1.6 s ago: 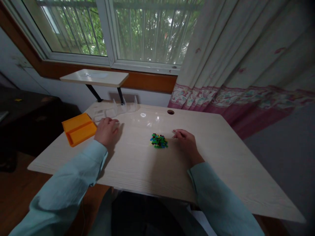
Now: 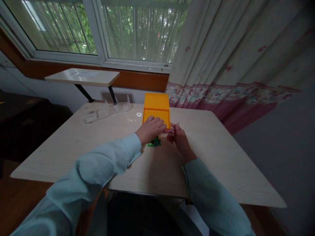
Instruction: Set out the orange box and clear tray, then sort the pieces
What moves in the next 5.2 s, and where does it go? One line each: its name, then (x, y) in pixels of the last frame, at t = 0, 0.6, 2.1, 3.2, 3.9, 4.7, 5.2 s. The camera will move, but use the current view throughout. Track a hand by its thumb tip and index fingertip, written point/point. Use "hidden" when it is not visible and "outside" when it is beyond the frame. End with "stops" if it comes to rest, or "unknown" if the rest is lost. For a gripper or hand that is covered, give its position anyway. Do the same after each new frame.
orange hinged box: (157, 110) (174, 118) (170, 122) (176, 121) stops
clear hinged box: (125, 106) (125, 106) (152, 120) (158, 122) stops
clear hinged box: (114, 108) (114, 108) (114, 108) (114, 108) (115, 109) (141, 120) (145, 120)
left hand: (163, 130)/(162, 130) (140, 122)/(145, 115) (147, 121)/(152, 115) (151, 127)/(154, 123) (121, 118)/(118, 111) (141, 128)/(142, 125) (143, 128)/(147, 127)
right hand: (176, 123)/(166, 126) (183, 124)/(181, 125) (181, 128)/(183, 124) (170, 132)/(169, 130) (166, 134)/(164, 128) stops

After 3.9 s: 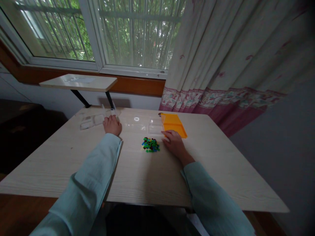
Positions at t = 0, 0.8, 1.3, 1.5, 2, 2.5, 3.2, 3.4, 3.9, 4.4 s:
clear hinged box: (112, 113) (139, 125) (142, 125) stops
clear hinged box: (99, 118) (99, 118) (99, 118) (99, 118) (99, 118) (99, 118) (101, 117) (100, 117) (123, 124) (128, 123)
left hand: (118, 123)/(116, 116) (138, 133)/(139, 130) (141, 133)/(145, 132) (141, 133)/(145, 132) (142, 132)/(147, 131) (144, 132)/(148, 132) (111, 124)/(108, 116) (106, 127)/(102, 118) (130, 133)/(132, 123) (135, 134)/(138, 124)

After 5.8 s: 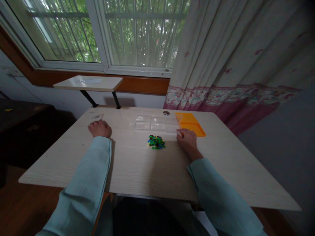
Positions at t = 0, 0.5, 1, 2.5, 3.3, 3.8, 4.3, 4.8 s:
small clear hinged box: (96, 119) (126, 121) (129, 120) stops
left hand: (108, 127)/(103, 122) (130, 129)/(132, 124) (132, 129)/(133, 122) (136, 133)/(137, 129) (135, 130)/(136, 129) (134, 129)/(134, 128) (136, 130)/(136, 129) (136, 132)/(135, 130)

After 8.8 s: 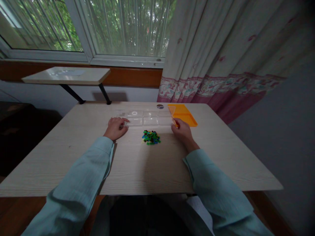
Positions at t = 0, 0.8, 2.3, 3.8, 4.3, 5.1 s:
left hand: (127, 127)/(128, 122) (127, 126)/(128, 124) (127, 127)/(128, 124) (150, 144)/(151, 131) (149, 140)/(150, 133) (148, 133)/(149, 133)
right hand: (173, 125)/(174, 119) (174, 127)/(173, 119) (177, 126)/(173, 117) (152, 140)/(150, 132) (154, 136)/(152, 134) (154, 129)/(153, 132)

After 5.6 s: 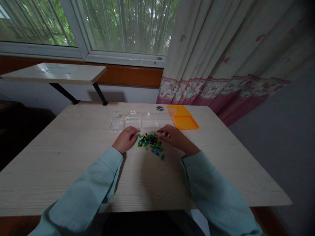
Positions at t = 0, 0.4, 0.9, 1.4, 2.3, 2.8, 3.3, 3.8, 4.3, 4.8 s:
left hand: (139, 135)/(142, 132) (141, 139)/(146, 135) (141, 139)/(147, 134) (143, 139)/(146, 134) (141, 144)/(144, 138) (143, 149)/(146, 136) (139, 137)/(144, 131) (141, 139)/(147, 134) (144, 141)/(146, 138) (141, 138)/(145, 136)
right hand: (159, 135)/(157, 133) (157, 137)/(152, 138) (165, 159)/(153, 140) (159, 146)/(156, 141) (158, 145)/(157, 147) (158, 147)/(156, 147) (160, 136)/(155, 135) (153, 139)/(150, 136) (151, 141)/(149, 138) (151, 141)/(148, 138)

